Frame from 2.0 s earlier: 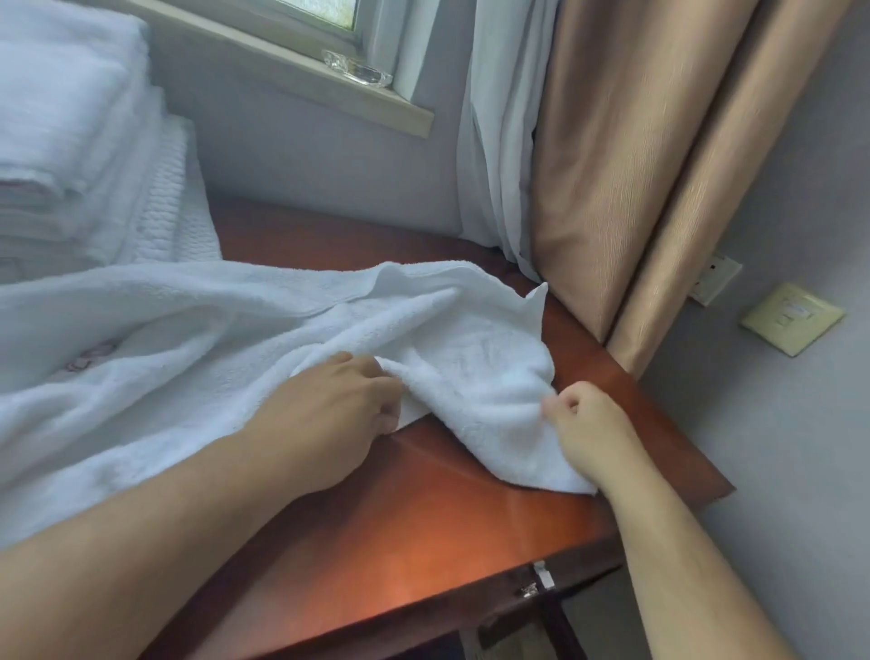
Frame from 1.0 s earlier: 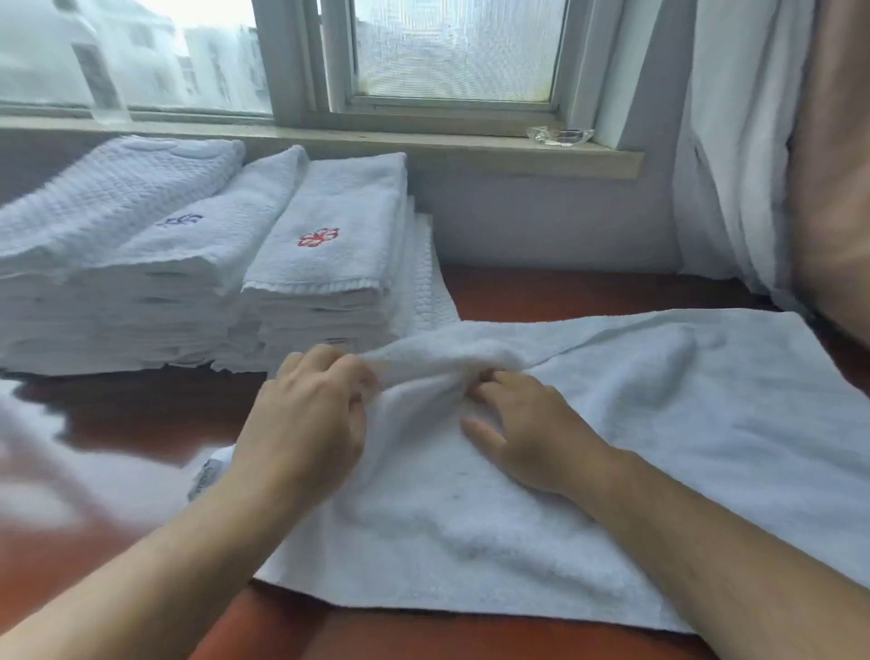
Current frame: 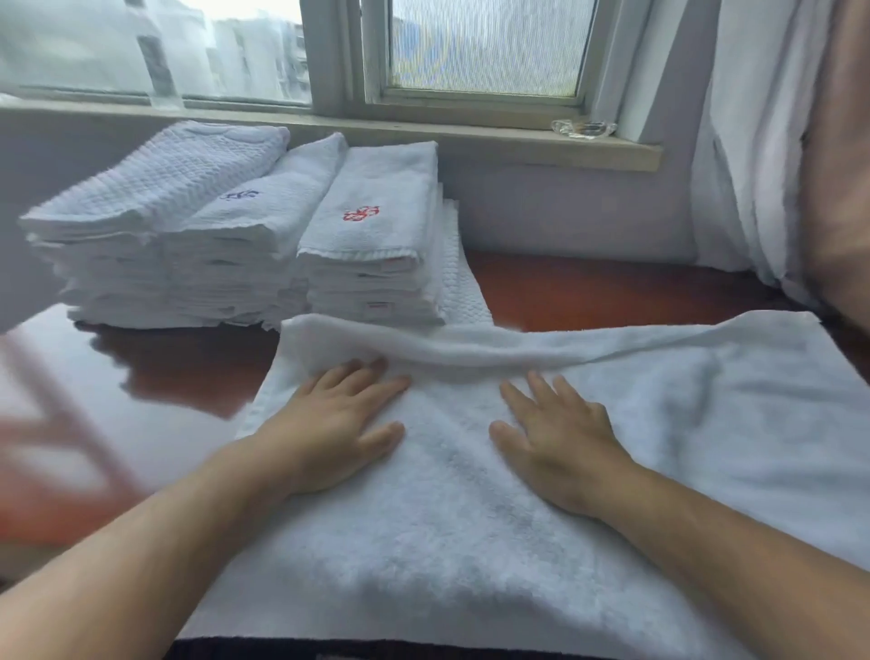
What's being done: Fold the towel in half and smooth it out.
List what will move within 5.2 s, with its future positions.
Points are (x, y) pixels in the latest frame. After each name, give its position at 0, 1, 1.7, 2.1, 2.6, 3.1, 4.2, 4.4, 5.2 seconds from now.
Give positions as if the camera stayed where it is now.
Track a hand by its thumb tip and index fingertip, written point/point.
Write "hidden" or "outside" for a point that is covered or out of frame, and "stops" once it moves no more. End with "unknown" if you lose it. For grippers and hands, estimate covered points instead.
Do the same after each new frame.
white towel with red flower emblem: (598, 469) (570, 457) (563, 457) (591, 455) (605, 498) (612, 512) (593, 502) (595, 498) (549, 440)
left hand: (401, 420)/(408, 370) (561, 364)/(588, 344) (534, 348)/(545, 343) (552, 344)/(561, 341) (629, 412)/(610, 393) (646, 429)/(658, 419) (637, 430)/(630, 365) (637, 427)/(633, 373) (301, 386)/(297, 346)
right hand: (493, 419)/(498, 380) (749, 307)/(752, 340) (739, 319)/(737, 341) (767, 304)/(765, 320) outside outside (783, 392)/(834, 385) (787, 396)/(831, 389) (374, 511)/(366, 500)

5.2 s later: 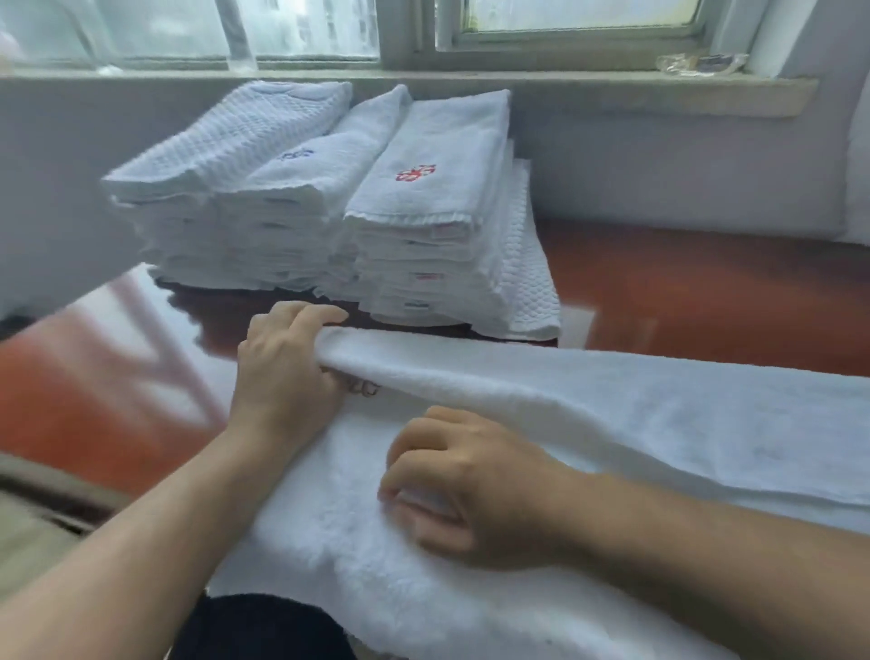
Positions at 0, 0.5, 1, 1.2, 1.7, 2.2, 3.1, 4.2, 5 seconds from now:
white towel with red flower emblem: (612, 449) (573, 444) (567, 433) (568, 434) (588, 444) (582, 426) (577, 432) (745, 528) (598, 440)
left hand: (341, 359)/(340, 317) (352, 315)/(355, 311) (347, 300)/(362, 299) (334, 368)/(342, 361) (336, 373)/(353, 338) (321, 360)/(274, 327) (338, 386)/(352, 360) (397, 518)/(372, 483) (463, 368)/(483, 336)
right hand: (400, 503)/(393, 490) (402, 514)/(365, 457) (414, 524)/(388, 495) (405, 522)/(403, 524) (410, 484)/(420, 467) (423, 454)/(427, 449) (414, 471)/(369, 421) (550, 541)/(562, 524) (606, 390)/(604, 358)

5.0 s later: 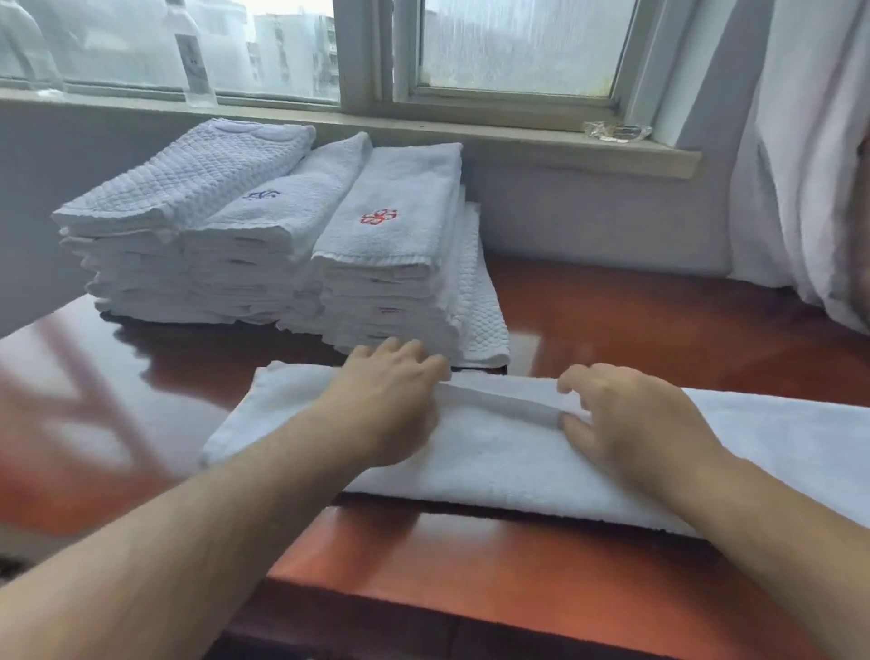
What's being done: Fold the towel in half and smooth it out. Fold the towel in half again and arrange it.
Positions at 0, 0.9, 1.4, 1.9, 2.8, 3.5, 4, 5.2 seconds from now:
white towel with red flower emblem: (551, 456) (612, 453) (581, 454) (581, 426) (540, 431) (500, 417) (465, 423) (405, 469)
left hand: (432, 395)/(449, 365) (667, 382)/(620, 386) (591, 380)/(575, 371) (367, 372)/(355, 350) (311, 399)/(248, 403) (229, 364)/(206, 388) (197, 359)/(167, 388) (291, 323)/(334, 330)
right hand: (556, 411)/(553, 383) outside (851, 392)/outside (435, 389)/(464, 402) (397, 399)/(411, 412) (332, 442)/(327, 437) (324, 438)/(311, 445) (361, 349)/(334, 380)

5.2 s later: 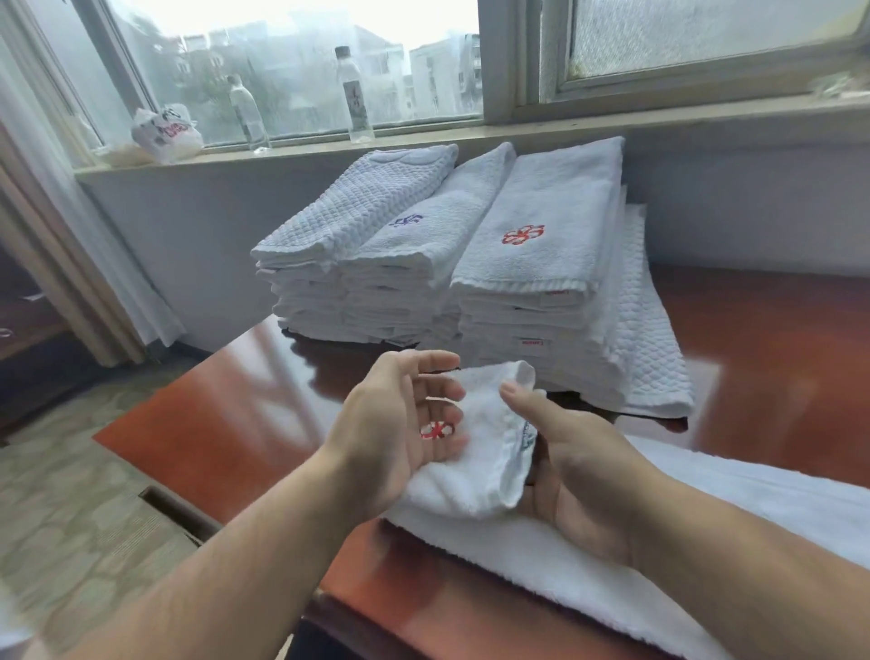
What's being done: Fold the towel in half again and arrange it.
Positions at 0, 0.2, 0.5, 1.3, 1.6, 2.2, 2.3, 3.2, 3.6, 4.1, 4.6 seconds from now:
white towel with red flower emblem: (544, 544) (522, 529) (572, 515) (660, 521) (681, 507) (845, 533) outside outside outside (762, 559) (836, 621)
left hand: (422, 358)/(465, 366) (396, 375)/(425, 366) (446, 388)/(469, 362) (563, 457)/(567, 393) (568, 429)/(573, 370) (736, 489)/(716, 407) (770, 476)/(749, 397) (838, 507)/(828, 428) (807, 475)/(800, 428) (633, 426)/(538, 398) (733, 429)/(656, 347)
right hand: (494, 392)/(464, 420) (500, 429)/(486, 453) (578, 404)/(547, 399) (688, 420)/(691, 441) (786, 401)/(741, 404) outside outside outside outside (859, 511)/outside (733, 479)/(704, 447)

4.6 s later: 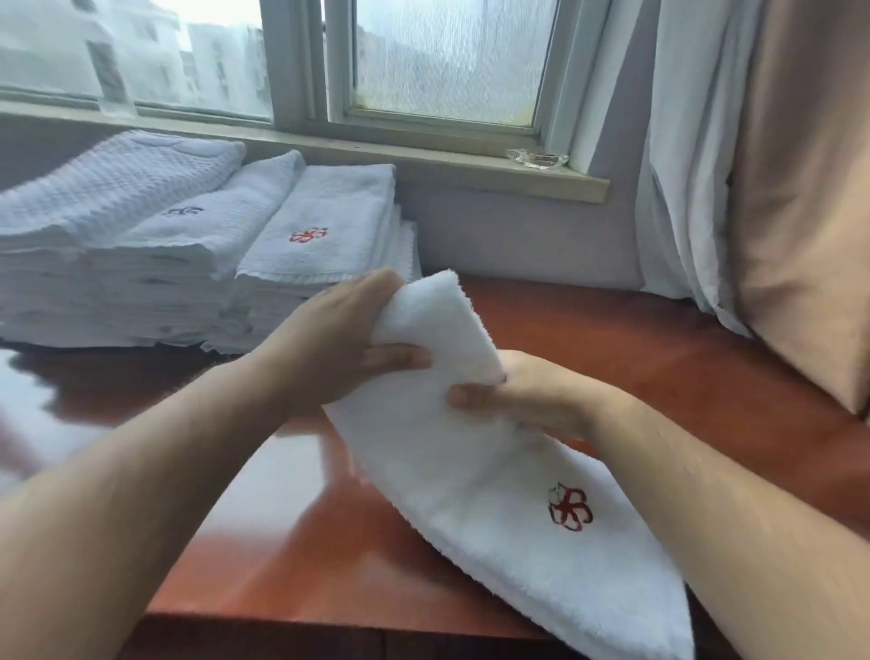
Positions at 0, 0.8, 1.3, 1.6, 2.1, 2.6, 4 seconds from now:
white towel with red flower emblem: (496, 469) (341, 369) (284, 307) (208, 294) (211, 237) (231, 200) (250, 229)
left hand: (440, 363)/(398, 315) (279, 306)/(262, 276) (207, 338)/(245, 341) (77, 294)/(150, 315) (100, 188)/(158, 242) (143, 131)/(160, 190) (199, 205)/(186, 180)
right hand: (447, 400)/(438, 387) (352, 241)/(348, 231) (322, 182)/(317, 137) (249, 129)/(259, 107) (276, 97)/(276, 81) (283, 100)/(282, 88) (237, 163)/(250, 168)

